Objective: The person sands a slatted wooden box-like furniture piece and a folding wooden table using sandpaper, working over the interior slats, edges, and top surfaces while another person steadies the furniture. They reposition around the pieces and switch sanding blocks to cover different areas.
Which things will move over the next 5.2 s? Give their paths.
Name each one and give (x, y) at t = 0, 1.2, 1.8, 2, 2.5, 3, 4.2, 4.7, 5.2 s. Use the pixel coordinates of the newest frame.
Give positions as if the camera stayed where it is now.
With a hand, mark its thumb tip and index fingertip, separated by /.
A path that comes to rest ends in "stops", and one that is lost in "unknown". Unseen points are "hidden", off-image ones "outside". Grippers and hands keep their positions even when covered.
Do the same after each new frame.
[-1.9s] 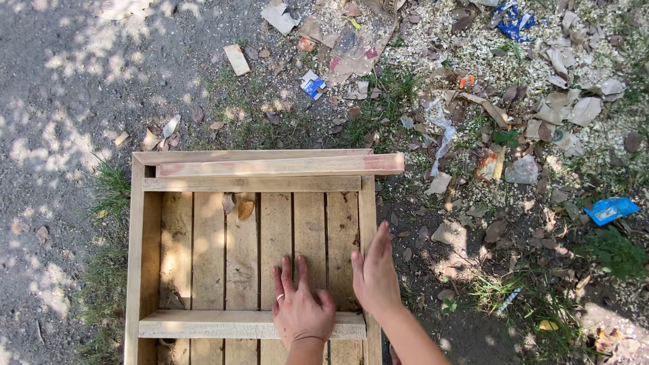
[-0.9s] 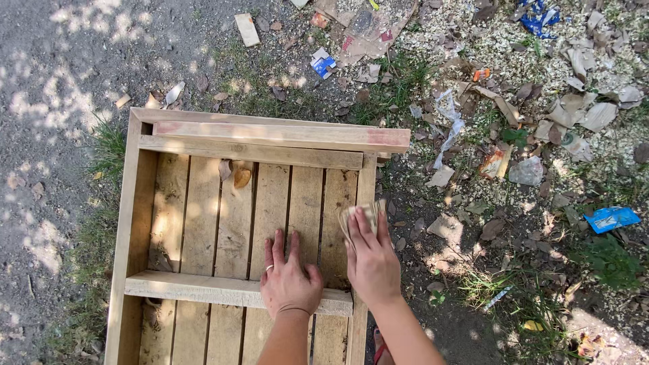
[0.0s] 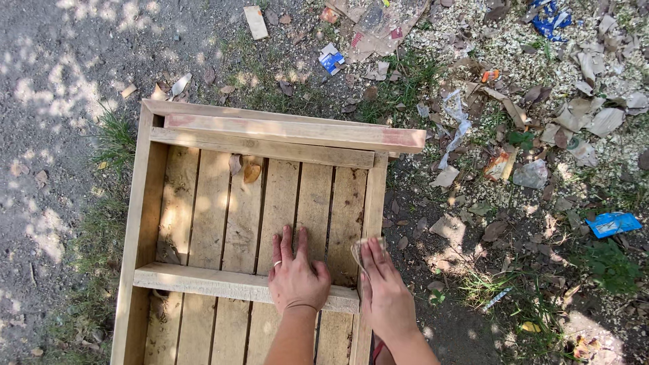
folded reddish-brown sandpaper: (363, 253) (367, 185) (373, 254) (368, 272) (367, 282) (368, 292) (394, 165) (433, 157) (454, 113)
left hand: (315, 263)/(301, 224) (316, 262)/(303, 223) (316, 262)/(303, 226) (316, 261)/(302, 225) (316, 261)/(302, 225) (314, 259)/(301, 223) (326, 265)/(310, 228) (326, 261)/(301, 225) (471, 230)/(459, 209)
right hand: (363, 267)/(366, 235) (369, 212)/(372, 183) (372, 266)/(377, 236) (375, 288)/(373, 260) (373, 296)/(366, 268) (370, 301)/(364, 275) (397, 192)/(395, 166) (447, 135)/(440, 141) (458, 103)/(450, 85)

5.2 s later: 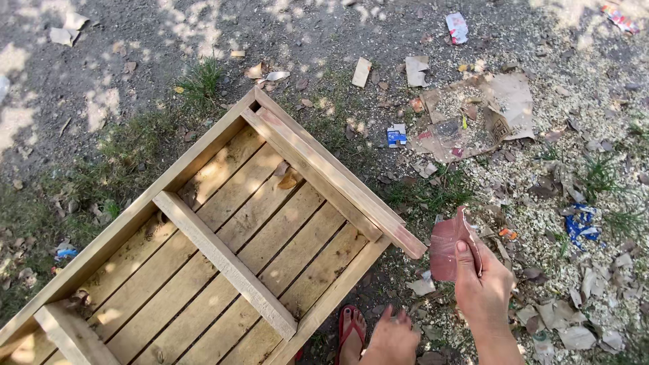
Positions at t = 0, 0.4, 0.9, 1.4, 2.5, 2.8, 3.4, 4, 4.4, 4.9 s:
folded reddish-brown sandpaper: (452, 246) (280, 198) (277, 279) (286, 263) (253, 242) (256, 241) (258, 244) (248, 249) (243, 246) (200, 218)
left hand: (411, 340)/(413, 317) (287, 308)/(284, 289) outside outside/(170, 337) (180, 300)/(153, 286) (189, 294)/(162, 279) (177, 289)/(156, 277) (196, 239)/(185, 219) (219, 247)/(212, 236) (216, 262)/(211, 249)
right hand: (459, 242)/(462, 226) (286, 226)/(276, 192) (278, 310)/(256, 285) (282, 268)/(282, 241) (249, 254)/(254, 219) (252, 255)/(259, 219) (252, 259)/(260, 220) (245, 264)/(251, 227) (238, 259)/(242, 227) (199, 236)/(187, 199)

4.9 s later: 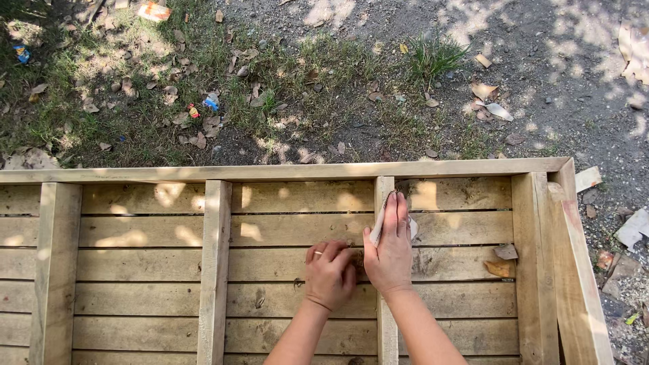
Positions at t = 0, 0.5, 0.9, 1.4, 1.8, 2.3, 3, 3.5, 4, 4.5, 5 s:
folded reddish-brown sandpaper: (386, 219) (389, 223) (388, 223) (389, 221) (390, 221) (389, 221) (389, 222) (393, 221) (395, 224) (398, 221) (416, 289)
left hand: (348, 253)/(350, 237) (354, 231)/(354, 207) (367, 219)/(363, 196) (363, 211)/(359, 196) (366, 218)/(370, 196) (356, 210)/(361, 188) (366, 217)/(365, 186) (351, 232)/(350, 206) (304, 244)/(292, 218) (330, 259)/(336, 230) (332, 288)/(320, 249)
right hand: (368, 230)/(394, 195) (375, 231)/(395, 196) (374, 230)/(396, 195) (374, 229)/(396, 194) (374, 229)/(395, 195) (373, 229)/(396, 194) (375, 229)/(397, 195) (378, 229)/(398, 195) (382, 228)/(402, 195) (388, 226)/(404, 194) (403, 291)/(418, 262)

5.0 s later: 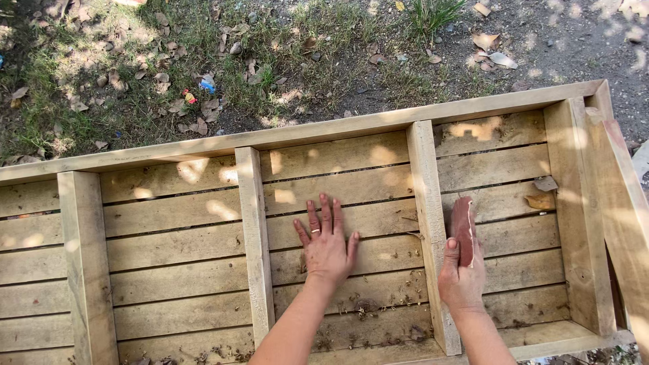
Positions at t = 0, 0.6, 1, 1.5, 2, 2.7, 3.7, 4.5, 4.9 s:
folded reddish-brown sandpaper: (463, 230) (443, 231) (441, 226) (439, 219) (439, 220) (438, 218) (438, 215) (482, 354) (452, 357)
left hand: (373, 244)/(357, 207) (363, 207)/(362, 194) (395, 275)/(411, 246) (370, 304)/(400, 285) (386, 278)/(394, 246) (324, 318)/(283, 295) (396, 343)/(358, 312) (472, 326)/(490, 293) (477, 316)/(490, 289)
right hand: (449, 235)/(462, 203) (435, 238)/(447, 211) (431, 235)/(443, 209) (430, 232)/(444, 207) (429, 230)/(444, 205) (429, 230)/(445, 205) (429, 229)/(444, 204) outside/(479, 330) outside/(460, 347)

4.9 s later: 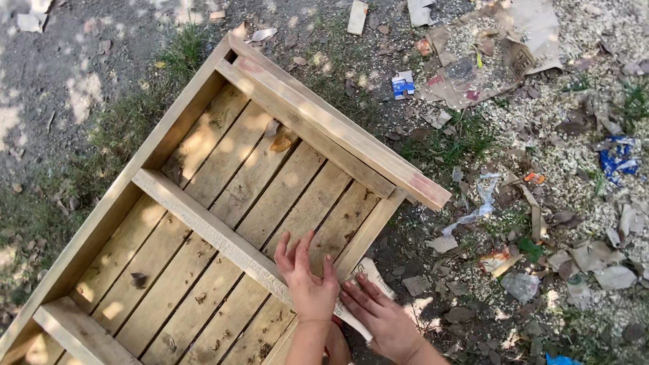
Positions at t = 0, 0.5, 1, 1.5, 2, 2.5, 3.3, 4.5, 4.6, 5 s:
folded reddish-brown sandpaper: (361, 294) (327, 283) (306, 302) (431, 216) (447, 224) (459, 240) (328, 119) (326, 60) (377, 43) (368, 36)
left hand: (325, 257)/(314, 232) (348, 230)/(343, 210) (342, 229)/(338, 209) (350, 236)/(332, 210) (375, 221)/(342, 187) (362, 227)/(332, 200) (402, 211)/(363, 180) (284, 99)/(268, 106) (279, 82)/(259, 96) (270, 79)/(262, 93)
right hand: (375, 316)/(358, 282) (382, 264)/(386, 257) (424, 282)/(423, 284) (424, 228)/(433, 211) (430, 234)/(433, 204) (438, 238)/(438, 217) (326, 123)/(321, 120) (324, 63)/(307, 63) (353, 45)/(342, 47) (323, 10)/(328, 20)

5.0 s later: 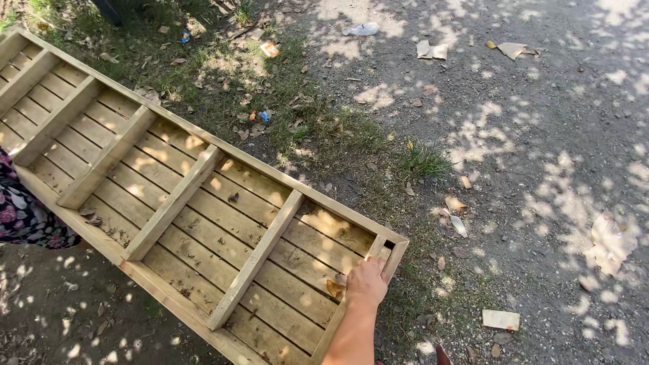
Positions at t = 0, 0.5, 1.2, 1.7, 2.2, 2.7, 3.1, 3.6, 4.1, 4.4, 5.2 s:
folded reddish-brown sandpaper: (442, 356) (449, 297) (387, 229) (429, 244) (409, 225) (446, 205) (446, 180) (407, 171) (358, 146) (352, 91) (257, 73)
left hand: (385, 272)/(375, 264) (387, 270)/(382, 264) (372, 262)/(359, 259) (358, 349)/(350, 326) (350, 342)/(346, 327) (357, 314)/(360, 313) outside/(327, 345) (381, 356)/(341, 321) (337, 249)/(315, 243) (340, 223)/(309, 222) (295, 158)/(273, 168)
right hand: (453, 312)/(454, 312) (469, 284)/(452, 280) (381, 241)/(378, 217) (422, 242)/(420, 232) (405, 220)/(400, 221) (438, 188)/(433, 193) (443, 164)/(430, 169) (406, 157)/(395, 158) (359, 133)/(351, 136) (352, 82)/(346, 89) (252, 51)/(255, 67)

